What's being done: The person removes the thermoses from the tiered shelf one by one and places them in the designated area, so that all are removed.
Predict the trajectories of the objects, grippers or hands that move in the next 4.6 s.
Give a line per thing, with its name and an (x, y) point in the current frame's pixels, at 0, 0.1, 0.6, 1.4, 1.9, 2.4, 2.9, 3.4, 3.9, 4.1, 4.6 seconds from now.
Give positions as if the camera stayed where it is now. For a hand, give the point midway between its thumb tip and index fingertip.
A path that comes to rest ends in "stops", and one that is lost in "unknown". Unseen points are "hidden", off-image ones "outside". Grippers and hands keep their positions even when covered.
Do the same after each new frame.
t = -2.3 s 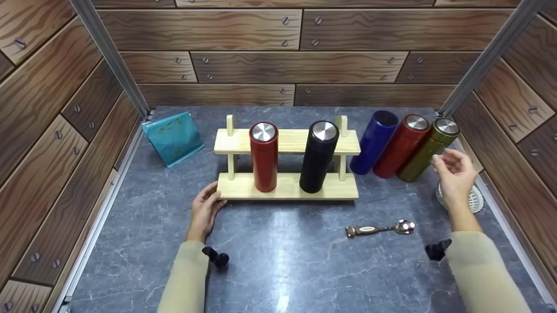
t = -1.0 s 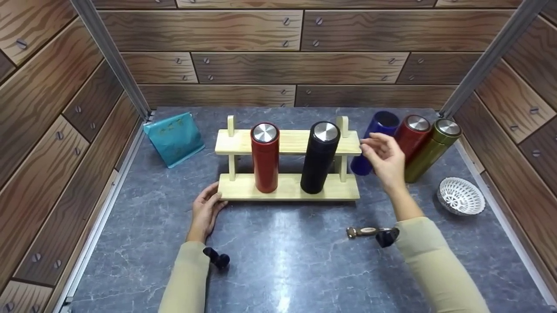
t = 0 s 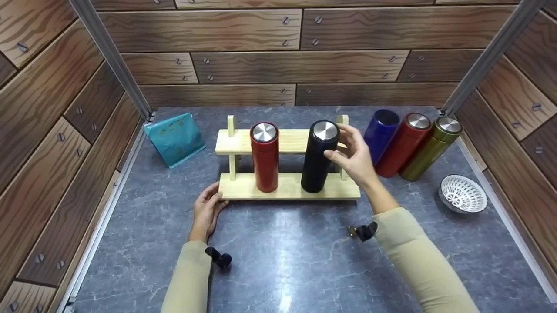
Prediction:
black thermos with silver lid: (319, 158) (319, 158) (319, 159) (340, 163) (358, 164) (375, 164) (386, 161) (381, 163) stops
right hand: (338, 143) (335, 143) (331, 144) (356, 147) (377, 149) (394, 150) (405, 148) (399, 150) (396, 151) (396, 153) (401, 161)

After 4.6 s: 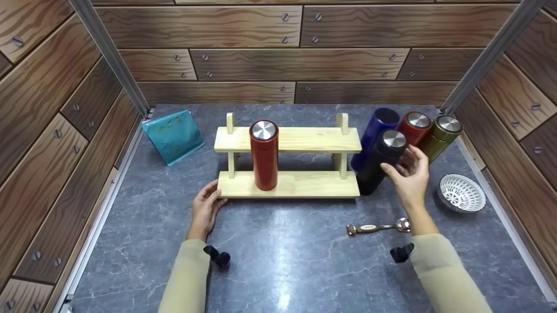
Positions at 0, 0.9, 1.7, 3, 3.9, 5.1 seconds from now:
red thermos with silver lid: (265, 156) (265, 156) (265, 156) (265, 156) (264, 156) (303, 163)
right hand: (401, 160) (396, 173) (355, 170) (291, 150) (273, 144) (315, 151)

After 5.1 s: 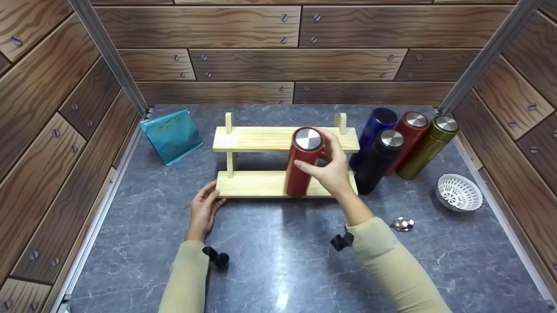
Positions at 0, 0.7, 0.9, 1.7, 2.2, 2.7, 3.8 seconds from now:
red thermos with silver lid: (301, 163) (332, 175) (340, 177) (388, 184) (409, 177) (409, 170) (407, 167)
right hand: (313, 151) (345, 162) (355, 165) (408, 171) (428, 163) (429, 155) (425, 155)

